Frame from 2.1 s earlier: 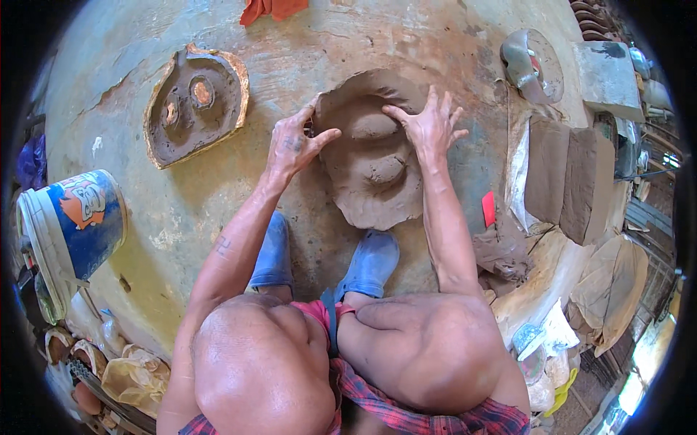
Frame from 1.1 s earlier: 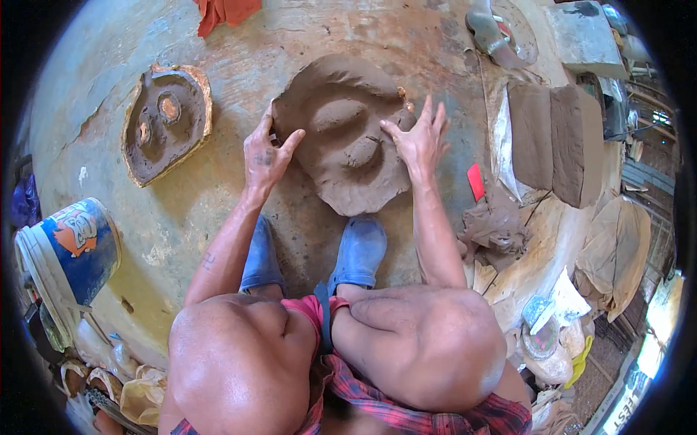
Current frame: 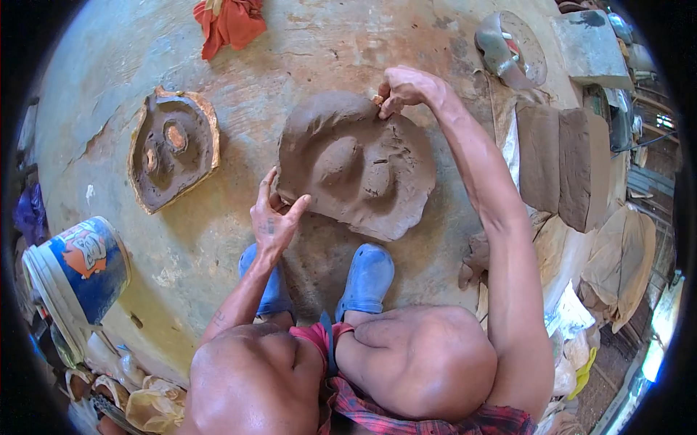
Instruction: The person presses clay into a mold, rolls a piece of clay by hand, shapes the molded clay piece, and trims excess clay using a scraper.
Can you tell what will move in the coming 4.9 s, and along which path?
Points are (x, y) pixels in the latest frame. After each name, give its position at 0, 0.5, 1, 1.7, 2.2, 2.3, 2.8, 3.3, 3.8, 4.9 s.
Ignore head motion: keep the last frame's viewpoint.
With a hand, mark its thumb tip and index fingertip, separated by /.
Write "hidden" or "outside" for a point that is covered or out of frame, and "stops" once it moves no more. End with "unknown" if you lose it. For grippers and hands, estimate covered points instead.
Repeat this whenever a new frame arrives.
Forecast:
left hand: (305, 199)/(273, 171) (301, 192)/(272, 162) (262, 181)/(244, 160) (257, 187)/(245, 158) (269, 188)/(254, 158) (267, 187)/(250, 156) (270, 189)/(251, 155) (273, 186)/(255, 153) (271, 192)/(253, 156) (274, 184)/(262, 154)
right hand: (382, 113)/(385, 104) (386, 119)/(391, 110) (423, 144)/(417, 138) (435, 124)/(436, 118) (388, 114)/(388, 103) (384, 114)/(383, 105) (386, 121)/(391, 110) (385, 123)/(392, 113) (384, 122)/(391, 114) (415, 89)/(414, 76)

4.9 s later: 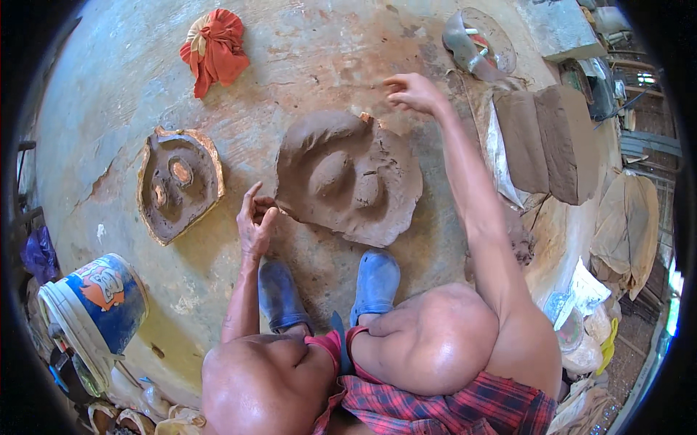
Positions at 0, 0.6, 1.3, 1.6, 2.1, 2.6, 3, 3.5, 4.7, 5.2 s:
clay-lined mold with two bumps: (347, 177) (335, 178) (339, 178) (334, 179) (334, 182) (336, 184) (339, 185) (335, 183) (351, 173) (351, 173)
red plastic scraper: (468, 200) (468, 200) (461, 198) (401, 125) (341, 125) (335, 151) (329, 158) (313, 174) (350, 231) (558, 235)
flat strip of excess clay: hidden hidden hidden hidden hidden hidden hidden (294, 153) (252, 158) (551, 213)
left hand: (272, 209)/(257, 184) (275, 221)/(274, 213) (291, 138)/(284, 107) (309, 139)/(304, 121) (316, 140)/(309, 126) (318, 140)/(316, 130) (319, 140)/(315, 130) (315, 136)/(311, 127) (262, 131)/(246, 116) (319, 104)/(308, 99)
right hand: (385, 101)/(383, 89) (435, 197)/(448, 183) (471, 199)/(473, 195) (408, 129)/(410, 124) (348, 129)/(347, 132) (337, 149)/(343, 155) (329, 159)/(335, 169) (316, 174)/(326, 180) (358, 237)/(354, 229) (536, 229)/(535, 220)

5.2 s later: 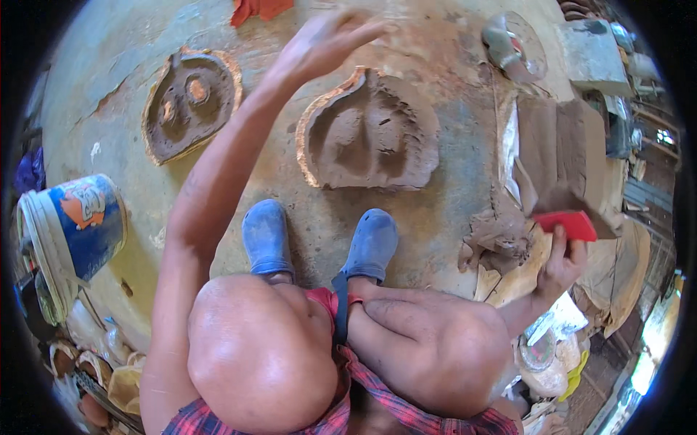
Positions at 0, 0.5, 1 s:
clay-lined mold with two bumps: (368, 130) (349, 135) (352, 140)
red plastic scraper: (565, 225) (497, 213) (382, 83)
left hand: (359, 41)/(345, 39) (291, 138)/(298, 148) (334, 159)/(329, 168)
right hand: (545, 216)/(544, 208) (497, 216)/(495, 213) (388, 88)/(381, 89)

